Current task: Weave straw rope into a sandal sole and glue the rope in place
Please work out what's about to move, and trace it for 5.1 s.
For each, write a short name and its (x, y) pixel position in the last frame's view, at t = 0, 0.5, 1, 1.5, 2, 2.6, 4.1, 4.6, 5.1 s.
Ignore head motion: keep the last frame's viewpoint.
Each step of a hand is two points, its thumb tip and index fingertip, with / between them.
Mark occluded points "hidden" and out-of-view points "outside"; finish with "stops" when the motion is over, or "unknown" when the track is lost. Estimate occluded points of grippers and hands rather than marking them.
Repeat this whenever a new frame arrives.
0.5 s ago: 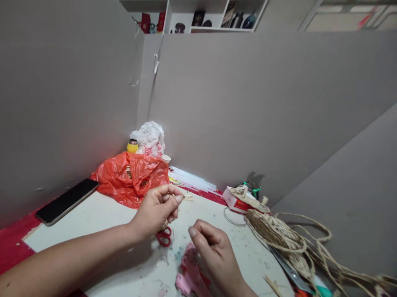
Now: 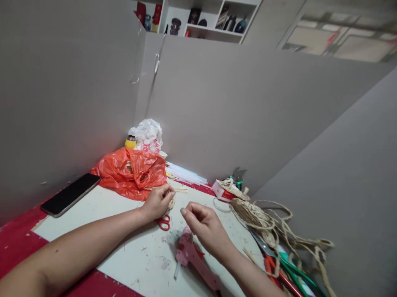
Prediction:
left hand: (175, 192)/(174, 198) (176, 203)/(179, 206) (164, 222)/(170, 223) (163, 227)/(167, 229) unknown
right hand: (183, 210)/(195, 226) (189, 280)/outside outside outside outside (177, 294)/outside (188, 272)/(179, 249) unknown

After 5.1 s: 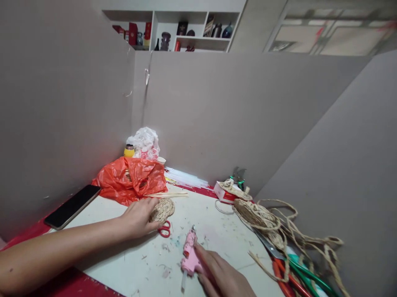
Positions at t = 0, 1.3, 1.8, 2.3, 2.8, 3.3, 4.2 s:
small red-handled scissors: (164, 229) (161, 236) (162, 227) (177, 269) (177, 273) (209, 283) (309, 290)
pink hot glue gun: (192, 256) (231, 240) stops
left hand: (161, 223)/(161, 207) (159, 235)/(169, 220) (161, 235)/(174, 216) (204, 259)/(205, 241) (199, 223)/(204, 239) (212, 212)/(227, 233) (229, 239)/(233, 248)

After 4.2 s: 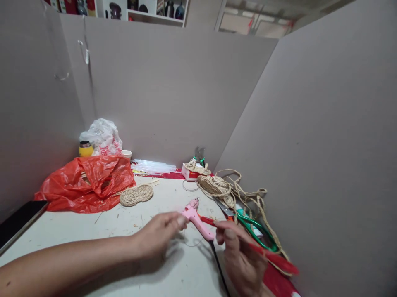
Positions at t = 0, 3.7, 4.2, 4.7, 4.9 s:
woven straw rope sole: (136, 196) (136, 196) (141, 195) (158, 191) (192, 215)
small red-handled scissors: (245, 241) hidden hidden (181, 250) (181, 250)
left hand: (186, 220)/(192, 226) (106, 221)/(113, 213) (138, 205)/(141, 184) (153, 204)/(155, 175) (182, 229)/(186, 188)

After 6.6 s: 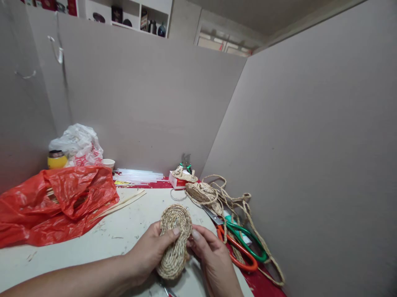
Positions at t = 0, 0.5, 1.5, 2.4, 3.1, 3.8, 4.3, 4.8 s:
woven straw rope sole: (174, 242) (174, 244) (175, 232) (184, 225) (185, 225) (184, 233) (183, 234) (187, 230)
left hand: (182, 227)/(186, 234) (182, 228)/(182, 228) (176, 217)/(180, 220) (176, 222)/(177, 218) (177, 224)/(179, 222) (180, 230)/(179, 230) (180, 233)/(179, 234) (182, 228)/(179, 226)
right hand: (191, 231)/(188, 227) (186, 233)/(187, 240) (185, 233)/(183, 242) (193, 230)/(188, 236) (193, 232)/(188, 238) (185, 236)/(180, 231) (183, 237)/(180, 236) (188, 230)/(182, 231)

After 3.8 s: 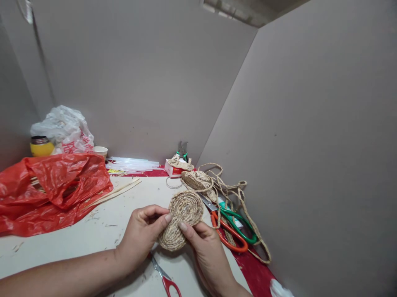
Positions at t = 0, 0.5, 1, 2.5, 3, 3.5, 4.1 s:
woven straw rope sole: (180, 221) (179, 223) (182, 218) (176, 212) (169, 223) (171, 229) (166, 221)
left hand: (175, 218)/(174, 218) (175, 221)/(174, 222) (177, 217)/(174, 214) (175, 208)/(170, 213) (179, 218)/(176, 221) (180, 224)/(178, 226) (176, 214)/(174, 216)
right hand: (181, 224)/(176, 219) (179, 225)/(175, 224) (184, 218)/(178, 219) (181, 221)/(176, 218) (179, 227)/(177, 242) (179, 231)/(179, 249) (179, 227)/(172, 227)

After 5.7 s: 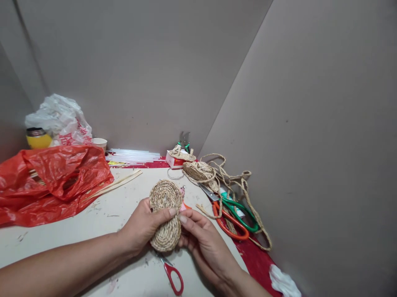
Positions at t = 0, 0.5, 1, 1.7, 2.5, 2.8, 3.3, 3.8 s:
woven straw rope sole: (165, 215) (163, 219) (164, 209) (163, 213) (161, 222) (166, 209) (113, 220) (95, 236)
left hand: (179, 211)/(178, 216) (179, 212)/(174, 215) (171, 196)/(176, 207) (168, 198)/(176, 204) (156, 193)/(171, 205) (164, 194)/(178, 205) (121, 225)/(126, 216) (95, 226)/(99, 213)
right hand: (180, 217)/(178, 218) (175, 219)/(175, 223) (171, 222)/(167, 232) (171, 225)/(163, 232) (166, 234)/(158, 228) (173, 223)/(169, 232) (173, 226)/(167, 231) (178, 221)/(176, 234)

